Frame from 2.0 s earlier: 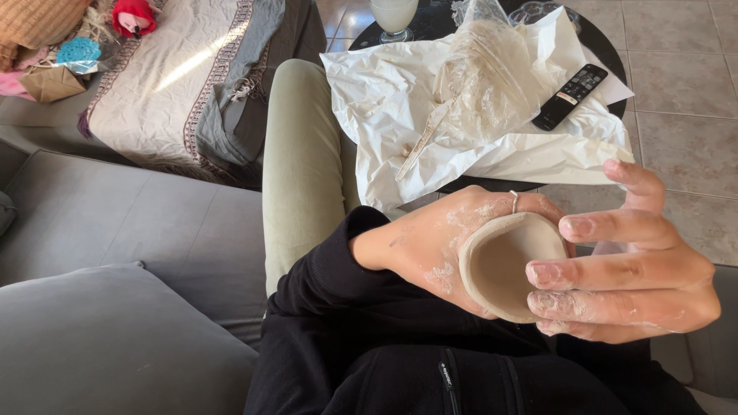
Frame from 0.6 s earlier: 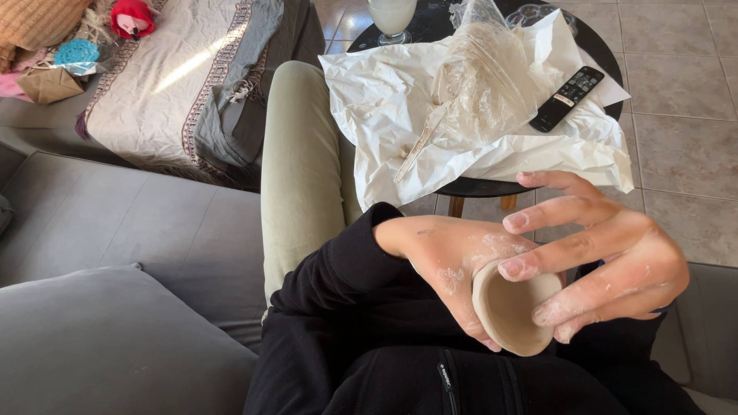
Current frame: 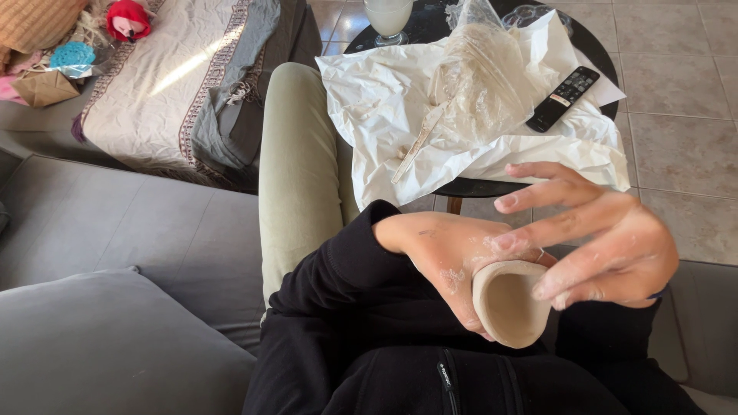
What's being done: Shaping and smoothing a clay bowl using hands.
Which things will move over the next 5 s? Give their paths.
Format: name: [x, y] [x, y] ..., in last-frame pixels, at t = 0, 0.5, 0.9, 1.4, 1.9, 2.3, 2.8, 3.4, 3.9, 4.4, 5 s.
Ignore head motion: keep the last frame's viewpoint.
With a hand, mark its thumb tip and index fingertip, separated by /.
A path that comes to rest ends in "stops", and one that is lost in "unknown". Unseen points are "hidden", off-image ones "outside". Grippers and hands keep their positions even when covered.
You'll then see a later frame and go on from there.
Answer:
small beige clay bowl: [512, 303] [512, 178] [517, 194] [507, 188] [483, 184] [483, 190] [493, 214] [507, 237] [513, 267] [520, 280] [516, 212]
left hand: [484, 340]/[555, 298] [536, 210]/[527, 142] [540, 207]/[526, 146] [532, 213]/[517, 145] [524, 210]/[489, 139] [518, 221]/[488, 146] [521, 249]/[513, 168] [515, 292]/[540, 209] [514, 315]/[549, 236] [516, 319]/[552, 257] [529, 227]/[525, 161]
right hand: [564, 312]/[548, 293] [585, 212]/[561, 134] [520, 244]/[504, 156] [539, 286]/[480, 242] [518, 294]/[478, 241] [543, 270]/[507, 222] [582, 261]/[538, 208] [626, 274]/[549, 225] [637, 282]/[538, 235] [646, 273]/[528, 204] [562, 259]/[505, 165]

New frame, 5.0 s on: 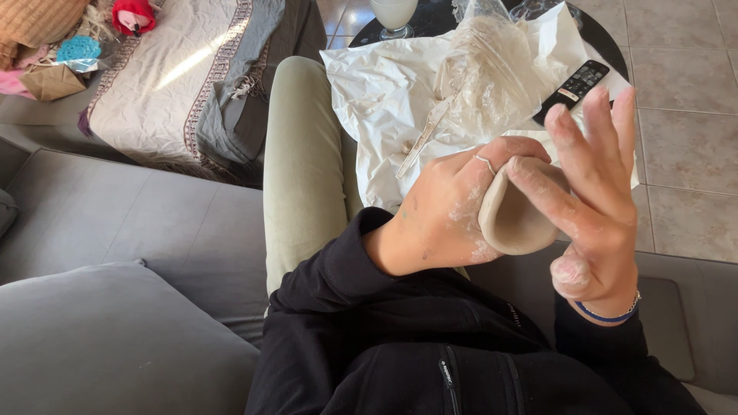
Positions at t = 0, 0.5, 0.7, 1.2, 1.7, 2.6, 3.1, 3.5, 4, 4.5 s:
small beige clay bowl: [522, 209] [520, 212] [528, 210] [528, 211] [523, 205] [523, 211] [518, 202] [510, 199] [497, 202] [498, 205]
left hand: [536, 224]/[533, 156] [533, 227]/[535, 162] [532, 228]/[540, 160] [535, 220]/[546, 153] [527, 207]/[530, 156] [529, 214]/[537, 162] [530, 215]/[528, 150] [533, 221]/[523, 149] [527, 223]/[503, 146] [528, 223]/[503, 149]
right hand: [570, 257]/[511, 161] [559, 304]/[484, 247] [667, 295]/[531, 247] [591, 263]/[508, 191] [637, 298]/[523, 244] [550, 257]/[500, 178] [541, 303]/[486, 246] [558, 301]/[513, 259] [547, 304]/[521, 254] [525, 294]/[493, 252]

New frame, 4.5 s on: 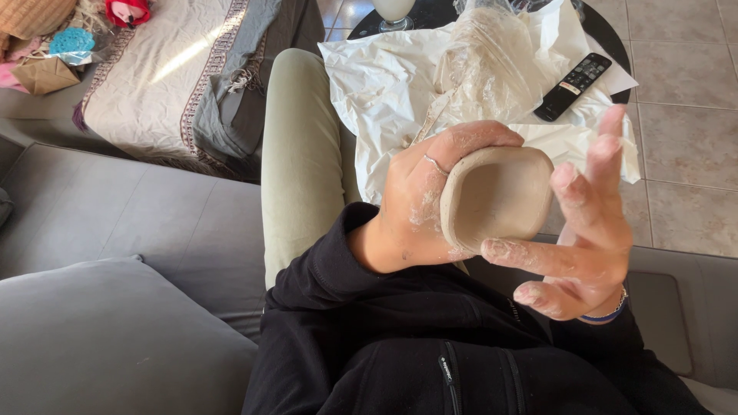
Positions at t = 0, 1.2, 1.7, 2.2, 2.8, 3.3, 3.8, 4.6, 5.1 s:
small beige clay bowl: [497, 199] [504, 203] [503, 206] [506, 221] [520, 251] [528, 230] [523, 235] [510, 181] [519, 141]
left hand: [527, 218]/[503, 143] [538, 227]/[518, 140] [536, 231]/[521, 144] [517, 261]/[528, 179] [524, 296]/[554, 213] [534, 226]/[554, 142] [531, 232]/[565, 168] [533, 235]/[547, 112] [513, 214]/[531, 71]
right hand: [523, 289]/[492, 248] [548, 283]/[513, 243] [575, 277]/[533, 231] [607, 272]/[557, 216] [645, 285]/[565, 209] [545, 210]/[576, 169] [535, 199]/[567, 166] [552, 188]/[553, 122] [503, 183]/[527, 149]

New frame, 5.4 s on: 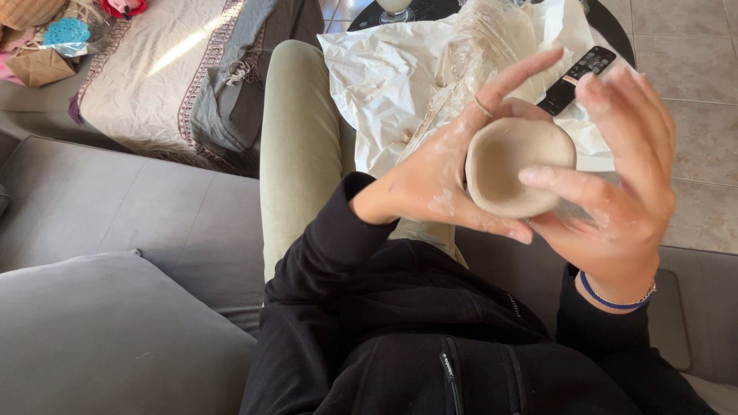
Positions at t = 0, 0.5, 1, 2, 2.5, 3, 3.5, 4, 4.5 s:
small beige clay bowl: [520, 167] [517, 192] [518, 225] [526, 196] [521, 182] [522, 127] [500, 114] [516, 123] [512, 129]
left hand: [527, 247]/[536, 65] [500, 261]/[550, 130] [489, 280]/[511, 221] [504, 224]/[478, 202] [495, 223]/[485, 190] [475, 148]/[468, 146] [505, 177]/[535, 98] [496, 127]/[514, 84] [481, 130]/[518, 80]
right hand: [502, 191]/[530, 167] [507, 191]/[532, 193] [500, 209]/[532, 221] [506, 213]/[521, 199] [520, 195]/[545, 191] [562, 157]/[532, 97] [522, 116]/[499, 117] [509, 115]/[511, 90] [515, 125]/[519, 94]

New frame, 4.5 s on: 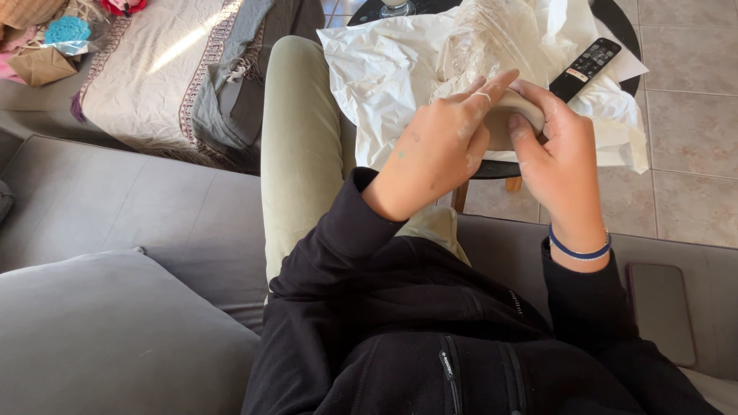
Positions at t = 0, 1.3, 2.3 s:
left hand: [477, 124]/[513, 71] [485, 129]/[502, 85] [486, 139]/[493, 78]
right hand: [512, 118]/[515, 85] [517, 111]/[515, 92] [503, 116]/[505, 73]

